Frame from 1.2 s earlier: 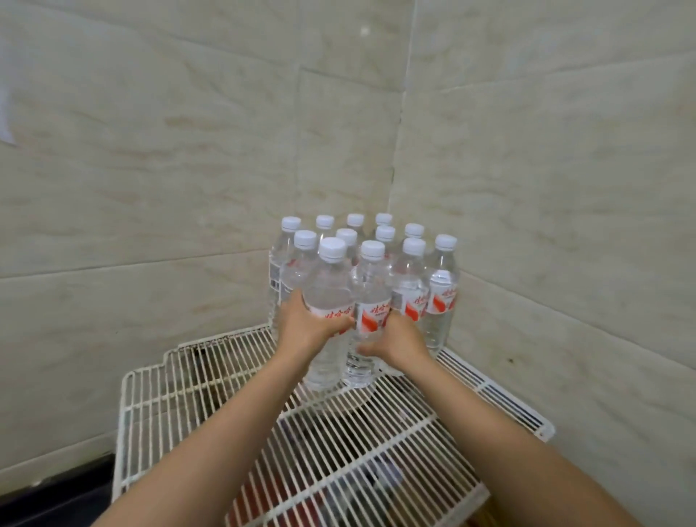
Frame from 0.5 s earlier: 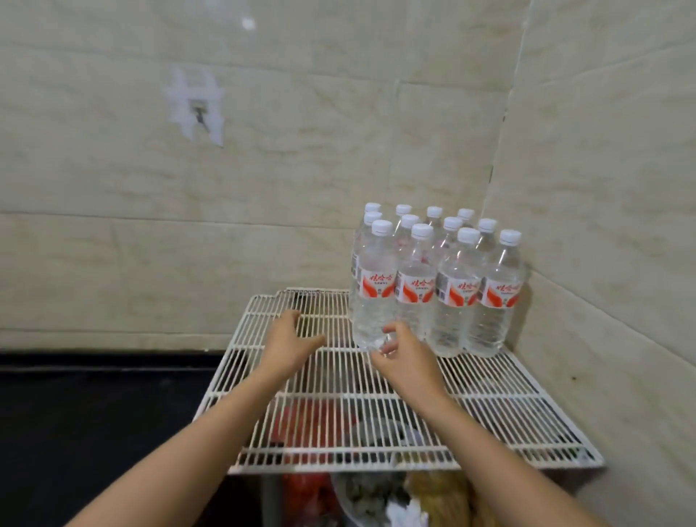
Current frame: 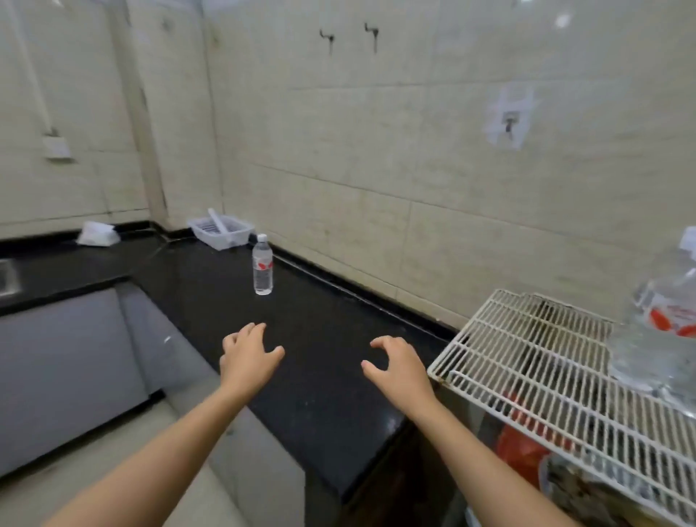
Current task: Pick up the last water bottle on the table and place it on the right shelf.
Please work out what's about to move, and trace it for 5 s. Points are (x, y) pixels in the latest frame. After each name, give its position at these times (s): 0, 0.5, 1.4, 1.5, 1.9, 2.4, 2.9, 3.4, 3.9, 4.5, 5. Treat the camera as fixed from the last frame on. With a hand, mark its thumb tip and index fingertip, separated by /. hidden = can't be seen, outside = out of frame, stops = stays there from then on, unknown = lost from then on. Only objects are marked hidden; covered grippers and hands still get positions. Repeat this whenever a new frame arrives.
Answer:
clear water bottle with red label: (262, 266) (262, 266) (262, 266) (262, 266) (262, 266) (262, 265) (250, 272) (246, 286) (220, 442) outside outside
left hand: (277, 343)/(259, 320) outside (150, 279)/(145, 270) (176, 271)/(170, 263) (211, 282)/(208, 277) (216, 286)/(219, 279) (216, 285)/(220, 280) (243, 287)/(258, 276) (284, 379)/(319, 352) (552, 466)/(593, 412) (545, 492)/(574, 448)
right hand: (361, 357)/(368, 337) (98, 343)/(115, 324) (243, 283)/(252, 279) (254, 280)/(264, 277) (258, 276)/(277, 271) (253, 269)/(272, 265) (244, 273)/(262, 273) (241, 285)/(263, 287) (223, 425)/(245, 449) outside outside

